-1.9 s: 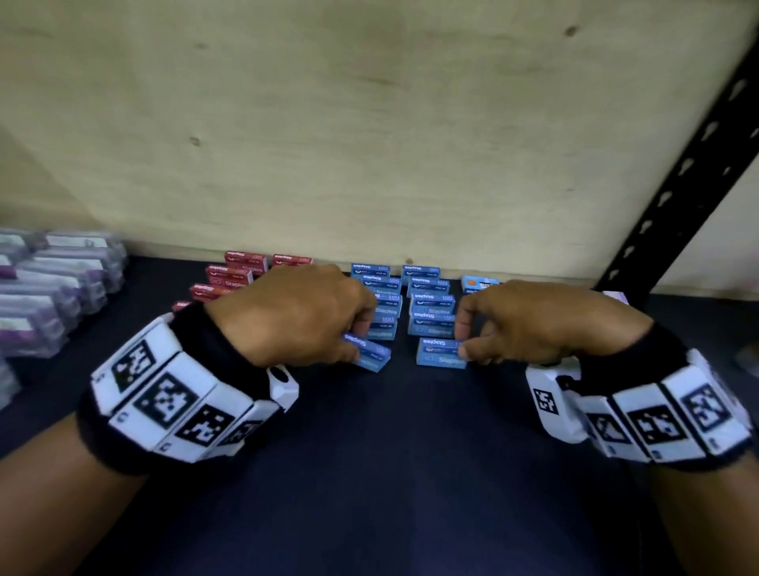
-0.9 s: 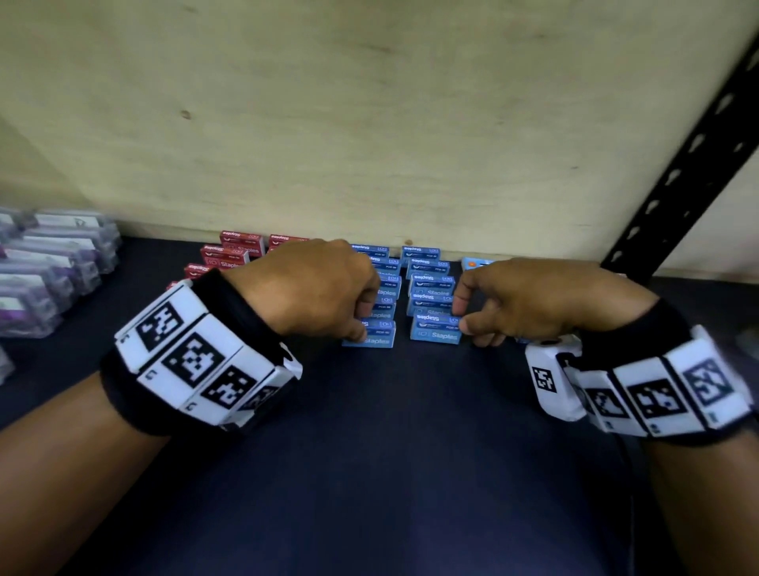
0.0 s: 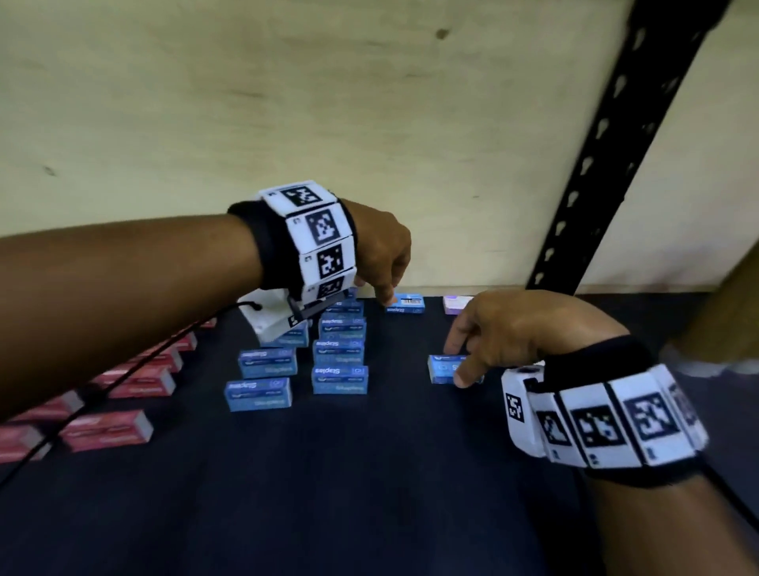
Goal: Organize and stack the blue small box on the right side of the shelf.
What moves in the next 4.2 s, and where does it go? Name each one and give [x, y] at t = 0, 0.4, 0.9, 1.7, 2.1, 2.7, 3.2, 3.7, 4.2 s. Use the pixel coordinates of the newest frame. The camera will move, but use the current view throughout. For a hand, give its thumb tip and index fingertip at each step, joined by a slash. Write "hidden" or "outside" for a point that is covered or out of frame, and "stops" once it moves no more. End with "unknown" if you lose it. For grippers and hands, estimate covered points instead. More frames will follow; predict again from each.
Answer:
blue staples box: [406, 304] [409, 304] [407, 309] [243, 425] [252, 435] [260, 429] [271, 420] [270, 421] [258, 423]
blue staples box: [449, 369] [450, 371] [454, 371] [363, 413] [342, 418] [350, 418] [341, 412] [339, 415] [335, 415]
left hand: [400, 298]/[393, 283] [405, 315]/[395, 292] [403, 290]/[400, 300] [234, 401]/[245, 400] [235, 429]/[238, 420] [241, 433]/[246, 409] [248, 428]/[242, 406] [241, 448]/[254, 384] [342, 351]/[329, 341]
right hand: [452, 382]/[445, 355] [459, 384]/[455, 363] [458, 383]/[458, 359] [362, 433]/[372, 409] [341, 435]/[355, 404] [364, 435]/[364, 412] [351, 429]/[359, 403] [363, 454]/[369, 400] [500, 297]/[501, 288]

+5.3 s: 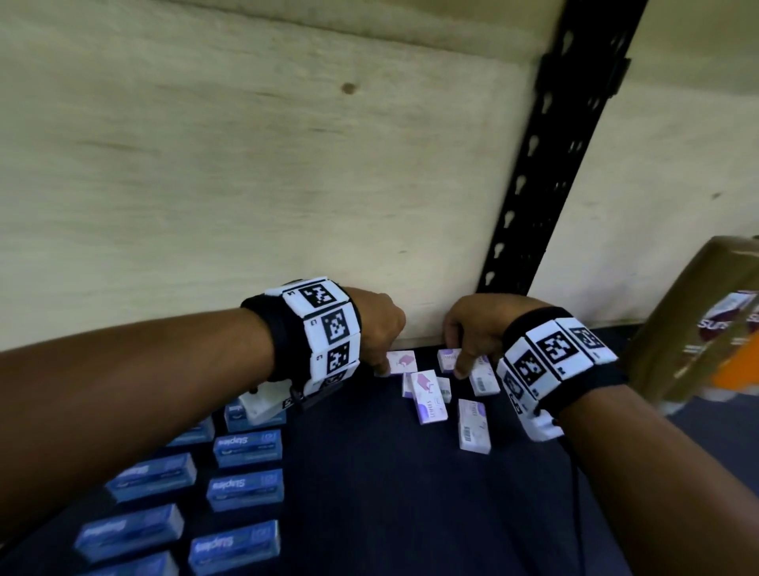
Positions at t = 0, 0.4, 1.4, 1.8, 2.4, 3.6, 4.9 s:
small white and purple box: [401, 362] [378, 364] hidden hidden hidden [380, 367] [380, 367]
small white and purple box: [451, 360] [433, 357] [425, 357] stops
small white and purple box: [428, 397] [428, 397] [430, 398] [429, 405] [411, 413] [364, 395] [367, 397]
small white and purple box: [484, 376] [484, 376] [484, 381] [485, 386] [471, 389] [463, 366] [428, 367]
left hand: [391, 370]/[375, 348] [364, 363]/[361, 353] [429, 392]/[433, 353] [416, 397]/[423, 368] [402, 406]/[413, 384] [364, 399]/[374, 369] [353, 395]/[348, 375]
right hand: [459, 374]/[454, 350] [443, 362]/[438, 350] [461, 364]/[474, 359] [473, 372]/[477, 356] [476, 387]/[474, 377] [460, 370]/[456, 361] [435, 362]/[426, 352]

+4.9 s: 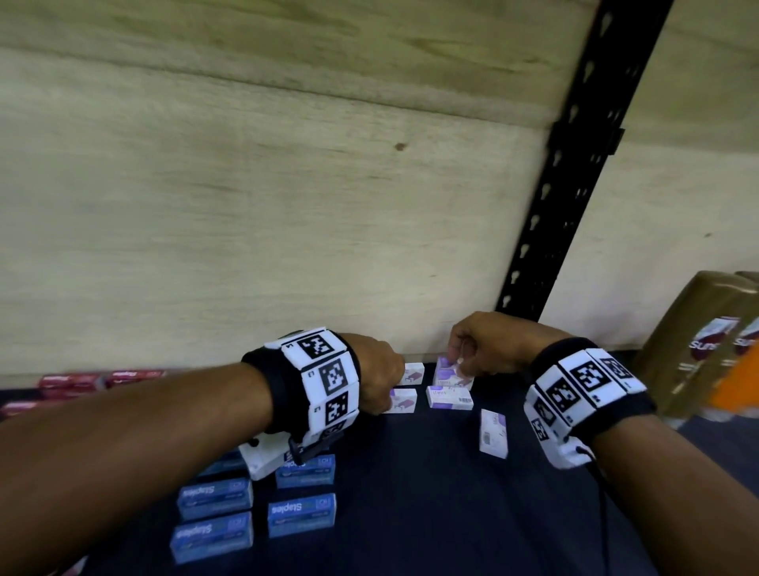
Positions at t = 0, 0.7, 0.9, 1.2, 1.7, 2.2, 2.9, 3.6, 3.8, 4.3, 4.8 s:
small white and purple box: [449, 398] [444, 399] [445, 405] [449, 407] hidden hidden [452, 382] stops
small white and purple box: [493, 433] [493, 433] [493, 433] [493, 433] [492, 433] [476, 446] [434, 426] [420, 421] [417, 414] [407, 438] [404, 425]
small white and purple box: hidden hidden hidden hidden [536, 403] [523, 405] [486, 402] [473, 404] [471, 404] [465, 405] [464, 402]
left hand: [388, 398]/[382, 382] [384, 407]/[385, 366] [388, 409]/[387, 363] [417, 415]/[393, 396] [479, 435]/[488, 403] [470, 434]/[479, 420] [429, 422]/[419, 404] [416, 433]/[426, 404] [425, 419]/[450, 389] [393, 434]/[400, 425] [406, 422]/[394, 411]
right hand: [459, 373]/[451, 364] [455, 411]/[451, 386] [457, 419]/[453, 392] [460, 424]/[457, 395] [556, 416]/[568, 410] [531, 404]/[540, 407] [495, 395]/[488, 399] [478, 400]/[475, 399] [477, 400]/[476, 398] [472, 400]/[474, 400] [474, 396]/[472, 392]

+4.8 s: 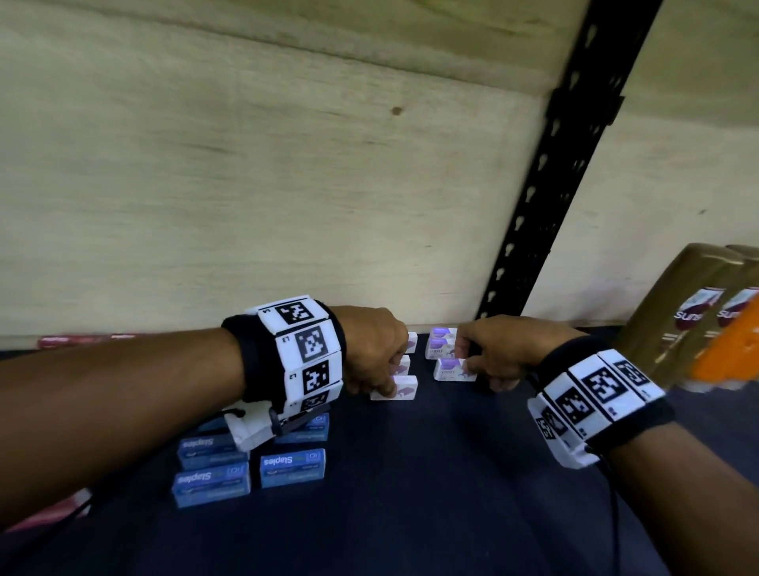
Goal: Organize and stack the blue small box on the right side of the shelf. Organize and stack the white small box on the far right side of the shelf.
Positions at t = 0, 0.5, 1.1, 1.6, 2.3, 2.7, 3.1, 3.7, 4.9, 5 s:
left hand: [398, 387]/[386, 376] [348, 360]/[334, 338] outside outside outside outside outside unknown
right hand: [465, 364]/[463, 360] [431, 343]/[435, 335] outside outside outside outside outside outside outside outside

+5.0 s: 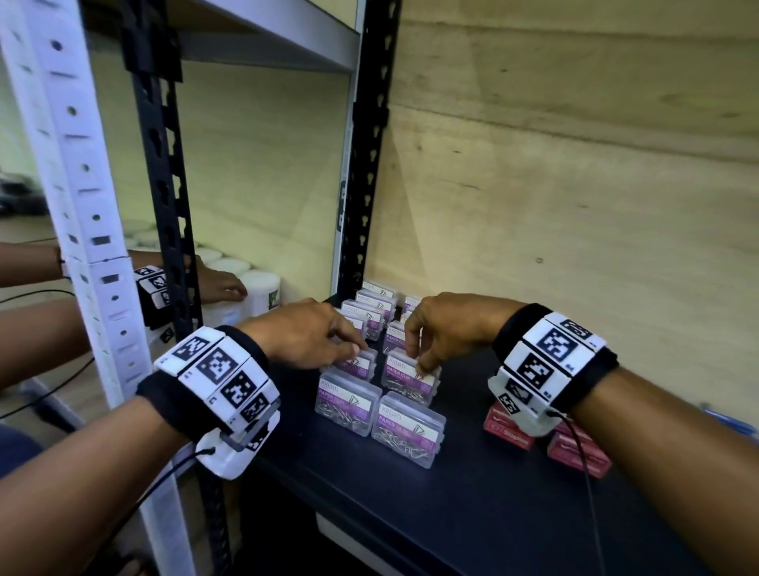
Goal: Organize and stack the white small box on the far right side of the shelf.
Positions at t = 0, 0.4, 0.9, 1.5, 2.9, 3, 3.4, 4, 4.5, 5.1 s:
pair of clear paper clip cases: [356, 362] [362, 379] [362, 381] [361, 380] stops
pair of clear paper clip cases: [410, 376] [419, 397] stops
clear paper clip case: [355, 323] [355, 323] [355, 323] [355, 323] [351, 336] [353, 340] [361, 352] [370, 365] stops
clear paper clip case: [395, 338] [395, 338] [395, 338] [395, 338] [410, 348] [411, 350] [418, 369] [430, 386] stops
left hand: [364, 351]/[373, 348] [373, 366]/[380, 365] [378, 376]/[385, 375] [380, 364]/[379, 369] [358, 317]/[359, 319] [362, 320]/[362, 322] [374, 335]/[373, 336] [382, 353]/[380, 355] [377, 310]/[375, 310] [363, 307]/[368, 303]
right hand: [415, 375]/[412, 359] [424, 400]/[420, 383] [428, 404]/[420, 389] [425, 403]/[406, 377] [414, 344]/[406, 327] [415, 347]/[406, 331] [427, 368]/[413, 351] [436, 390]/[422, 371] [423, 333]/[418, 323] [425, 331]/[419, 316]

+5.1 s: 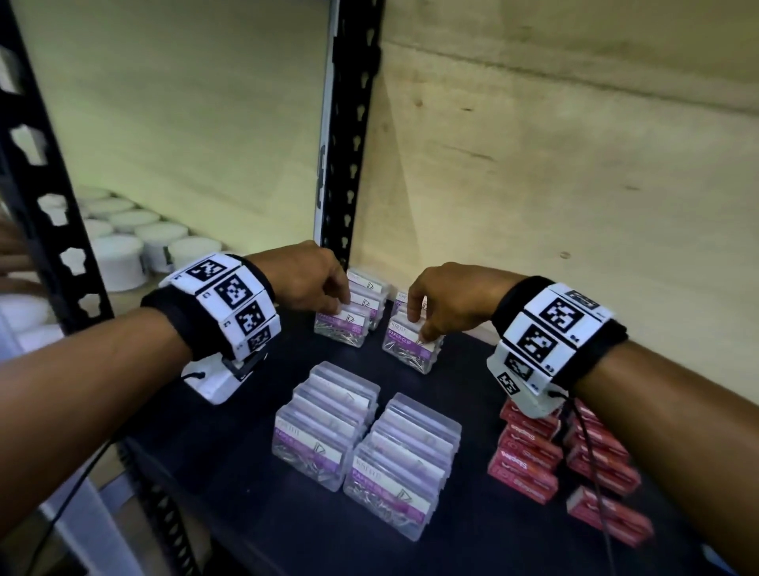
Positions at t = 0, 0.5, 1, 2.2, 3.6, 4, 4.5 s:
clear paper clip case: [342, 324] [355, 350] [365, 368] [369, 375] [367, 368] stops
clear paper clip case: [412, 344] [418, 371] [426, 392] [432, 405] stops
clear paper clip case: [364, 304] [364, 304] [364, 304] [364, 304] [365, 318] [377, 344] [386, 355]
clear paper clip case: [403, 311] [403, 311] [403, 311] [403, 311] [419, 341] [425, 365] [433, 376]
left hand: [343, 307]/[350, 302] [362, 332]/[367, 328] [371, 364]/[374, 362] [380, 369]/[375, 371] [367, 295]/[383, 297] [382, 326]/[399, 326] [384, 349]/[403, 346]
right hand: [419, 339]/[412, 320] [427, 369]/[419, 350] [438, 399]/[424, 377] [441, 419]/[425, 395] [432, 338]/[424, 322] [440, 369]/[431, 352] [450, 394]/[437, 374]

